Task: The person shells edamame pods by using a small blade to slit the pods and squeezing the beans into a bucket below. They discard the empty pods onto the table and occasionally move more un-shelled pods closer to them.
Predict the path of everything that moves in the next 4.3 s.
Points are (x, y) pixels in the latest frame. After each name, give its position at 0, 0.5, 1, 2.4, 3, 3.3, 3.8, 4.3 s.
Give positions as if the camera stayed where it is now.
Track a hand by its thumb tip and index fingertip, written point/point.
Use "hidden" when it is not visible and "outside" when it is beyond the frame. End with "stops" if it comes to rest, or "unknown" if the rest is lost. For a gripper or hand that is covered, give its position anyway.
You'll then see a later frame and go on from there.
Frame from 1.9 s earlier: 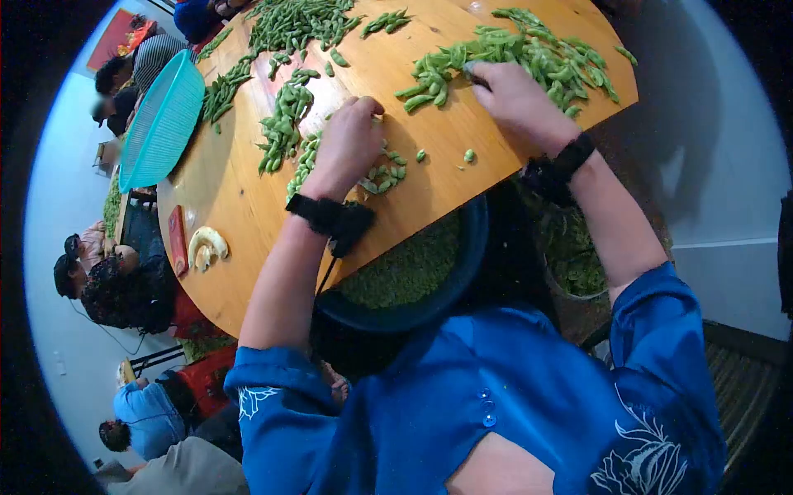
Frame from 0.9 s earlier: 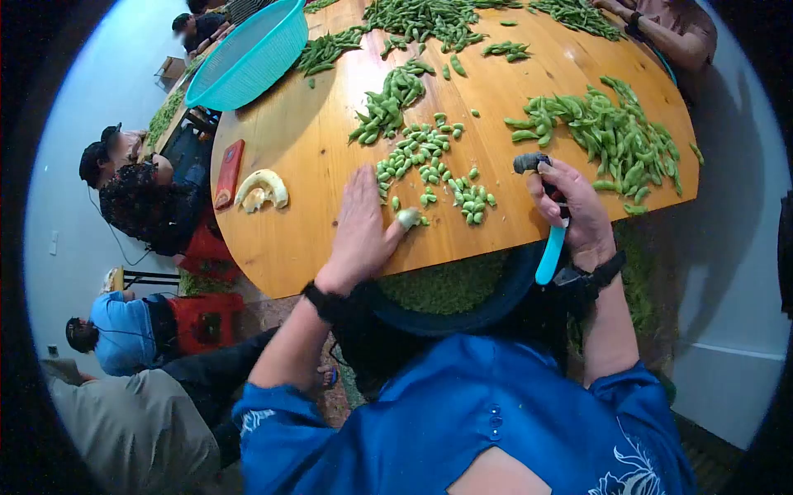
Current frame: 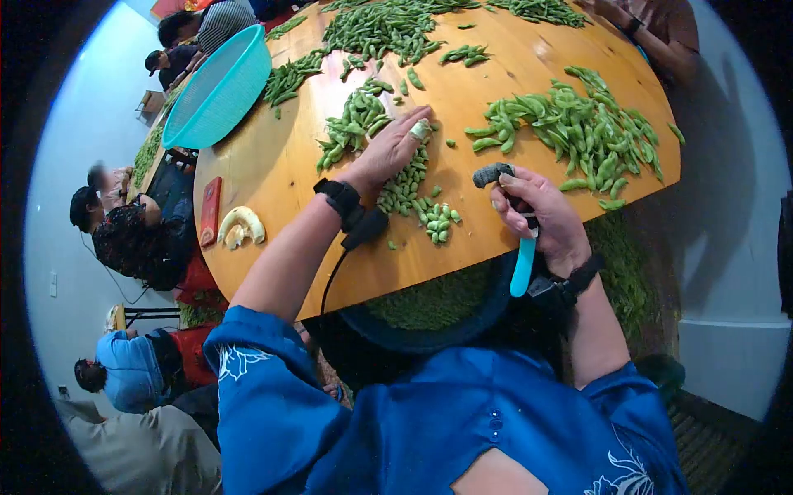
small blade with turquoise handle: (528, 240) (528, 244) (528, 242) (527, 244) (477, 225) (474, 230) (472, 233) (468, 234)
bunch of shelled edamame beans: (415, 188) (435, 234) (431, 289) hidden hidden hidden hidden hidden
green edamame pod: hidden hidden hidden (350, 128) (422, 158) (425, 164) (426, 164) (419, 155)
left hand: (421, 125)/(423, 106) (444, 214)/(470, 216) (450, 301)/(469, 290) (346, 134)/(353, 125) (423, 175)/(426, 143) (424, 183)/(431, 155) (423, 181)/(434, 153) (409, 164)/(428, 144)
right hand: (504, 178)/(487, 181) (509, 176)/(495, 181) (508, 175)/(502, 188) (505, 183)/(485, 179) (434, 177)/(431, 188) (436, 180)/(425, 184) (440, 176)/(430, 175) (435, 165)/(428, 168)

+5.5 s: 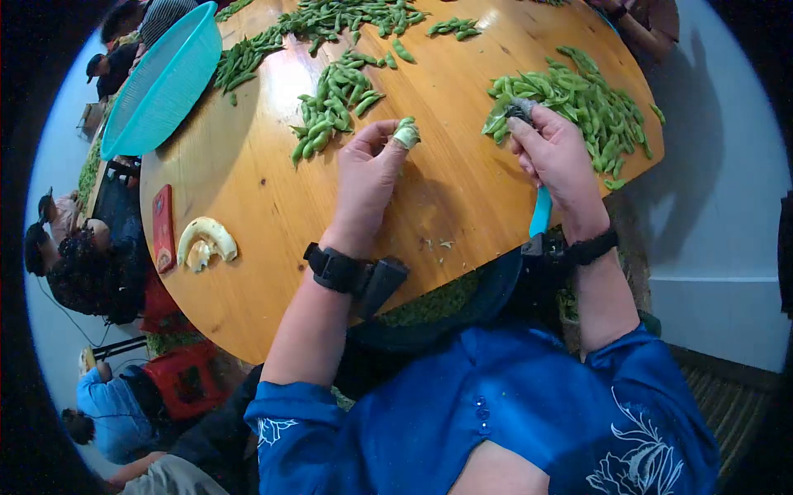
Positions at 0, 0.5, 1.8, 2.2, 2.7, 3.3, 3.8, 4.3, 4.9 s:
small blade with turquoise handle: (543, 186) (505, 206) (512, 209) (574, 174) (575, 205) (515, 206) (501, 215) (513, 207) (504, 220)
green edamame pod: (406, 126) (431, 157) (460, 181) (530, 132) hidden hidden hidden hidden hidden
green edamame pod: hidden hidden hidden hidden (367, 95) (437, 145) (440, 155) (437, 150) (433, 147)
left hand: (408, 135)/(406, 130) (419, 142)/(425, 134) (457, 177)/(462, 174) (449, 192)/(453, 187) (360, 106)/(359, 102) (434, 158)/(443, 130) (433, 161)/(440, 139) (427, 147)/(444, 137) (432, 154)/(446, 143)
right hand: (510, 121)/(504, 119) (447, 176)/(466, 177) (465, 176)/(480, 178) (543, 137)/(545, 143) (543, 154)/(525, 141) (467, 157)/(462, 170) (462, 163)/(448, 162) (468, 157)/(453, 160) (464, 165)/(447, 147)

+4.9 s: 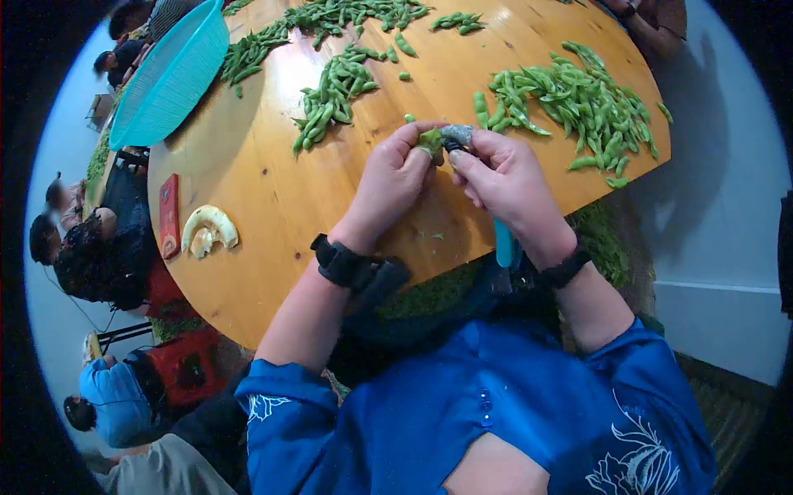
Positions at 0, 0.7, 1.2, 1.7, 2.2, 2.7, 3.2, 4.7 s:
small blade with turquoise handle: (497, 213) (586, 196) (515, 199) (496, 210) (510, 201) (492, 205) (491, 205) (484, 213)
green edamame pod: (430, 140) (543, 136) hidden hidden hidden hidden hidden hidden
green edamame pod: hidden (355, 70) (433, 134) (437, 144) (435, 140) (423, 142) (429, 152) (416, 134)
left hand: (427, 146)/(441, 135) (352, 82)/(347, 82) (428, 146)/(433, 121) (434, 157)/(440, 130) (424, 145)/(444, 129) (416, 148)/(431, 149) (422, 139)/(430, 136) (415, 144)/(436, 143)
right hand: (456, 157)/(441, 139) (560, 143)/(550, 139) (468, 142)/(460, 157) (457, 154)/(444, 156) (465, 151)/(447, 151) (450, 154)/(433, 153) (446, 152)/(431, 146) (456, 144)/(441, 140)

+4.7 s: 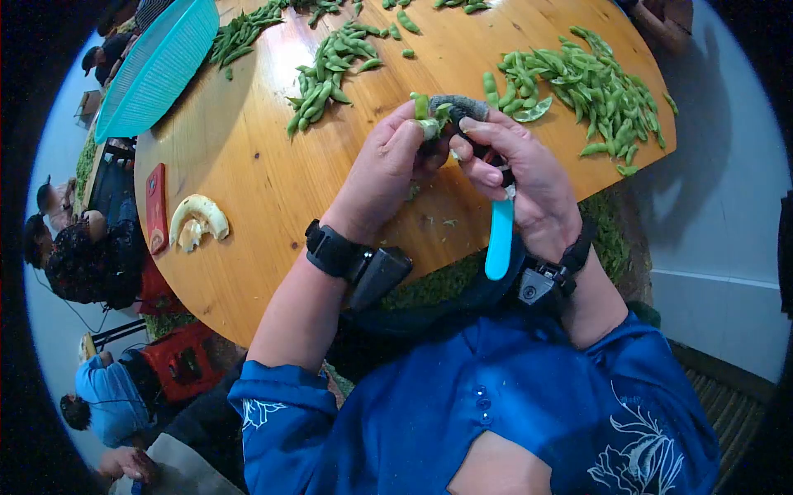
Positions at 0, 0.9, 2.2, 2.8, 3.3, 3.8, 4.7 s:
small blade with turquoise handle: (503, 198) (525, 190) (520, 207) (516, 202) (586, 192) (576, 157) (563, 207)
green edamame pod: (429, 111) (458, 112) (468, 139) (457, 130) (559, 131) hidden hidden
green edamame pod: hidden hidden hidden hidden hidden (401, 141) (478, 128)
left hand: (427, 123)/(449, 121) (445, 125)/(451, 110) (455, 153)/(463, 157) (444, 142)/(453, 138) (445, 131)/(448, 129) (352, 171)/(353, 152) (480, 138)/(480, 129)
right hand: (473, 123)/(456, 119) (496, 121)/(481, 116) (477, 153)/(475, 157) (479, 139)/(480, 148) (562, 130)/(561, 131) (564, 127)/(572, 122) (529, 148)/(505, 141)

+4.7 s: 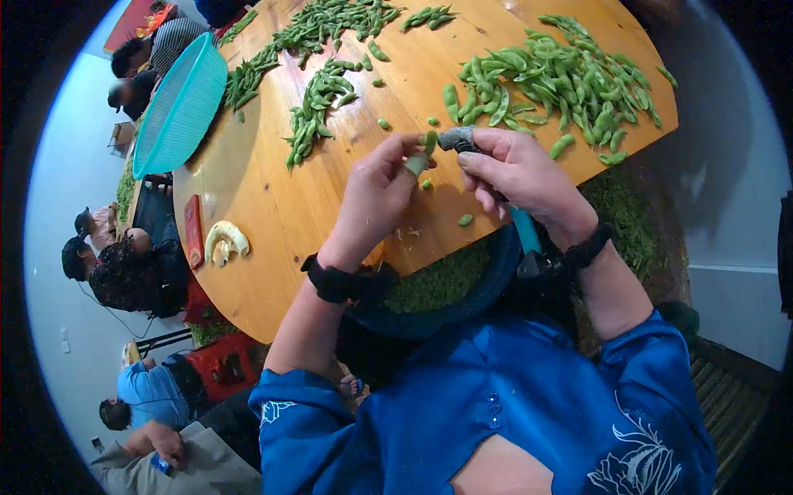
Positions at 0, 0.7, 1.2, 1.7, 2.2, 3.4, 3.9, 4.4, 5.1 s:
small blade with turquoise handle: (512, 208) (476, 199) (475, 203) (471, 203) (470, 208) (460, 203) (463, 203) (455, 207) (466, 192)
green edamame pod: (429, 144) (408, 147) (411, 152) (406, 142) (406, 147) (392, 142) (393, 149) (382, 151) (398, 147)
left hand: (423, 154)/(426, 145) (402, 167)/(406, 120) (411, 167)/(416, 133) (406, 160)/(411, 125) (402, 166)/(408, 125) (384, 151)/(403, 130) (381, 157)/(402, 147) (381, 153)/(399, 144) (394, 162)/(402, 143)
right hand: (463, 156)/(447, 153) (420, 158)/(424, 173) (426, 156)/(418, 161) (419, 153)/(416, 164) (416, 167)/(414, 178) (408, 156)/(393, 147) (416, 151)/(407, 159) (406, 157)/(393, 151) (408, 147)/(422, 157)

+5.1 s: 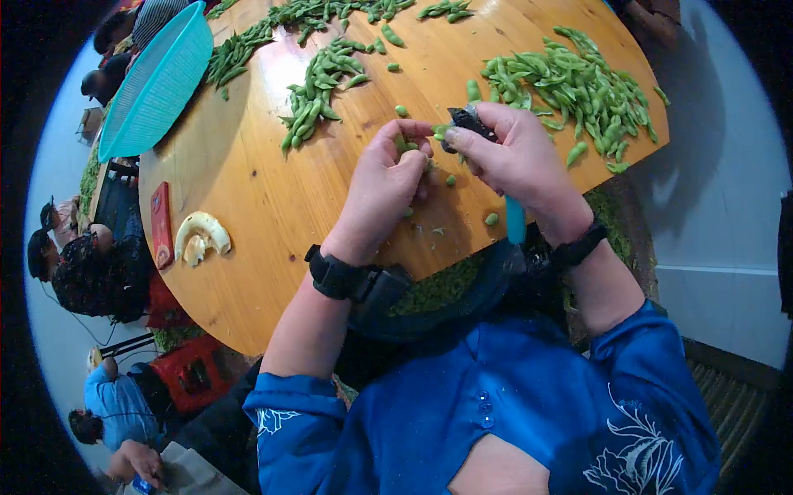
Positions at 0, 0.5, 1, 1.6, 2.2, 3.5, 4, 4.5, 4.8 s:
small blade with turquoise handle: (509, 189) (514, 193) (506, 199) (571, 186) (596, 177) (523, 175) (512, 180) (513, 191) (494, 194)
green edamame pod: (428, 136) (425, 142) (421, 140) (517, 122) hidden hidden hidden hidden hidden
left hand: (425, 152)/(432, 132) (424, 146)/(441, 132) (425, 144)/(439, 134) (400, 140)/(413, 133) (461, 143)/(473, 123) (431, 127)/(436, 106) (426, 129)/(437, 110) (436, 142)/(436, 116) (420, 134)/(424, 123)
right hand: (452, 136)/(461, 149) (452, 149)/(463, 144) (439, 151)/(450, 154) (526, 128)/(536, 135) (561, 124)/(559, 135) (469, 127)/(460, 140) (461, 132)/(445, 133) (464, 143)/(450, 145) (450, 141)/(429, 137)

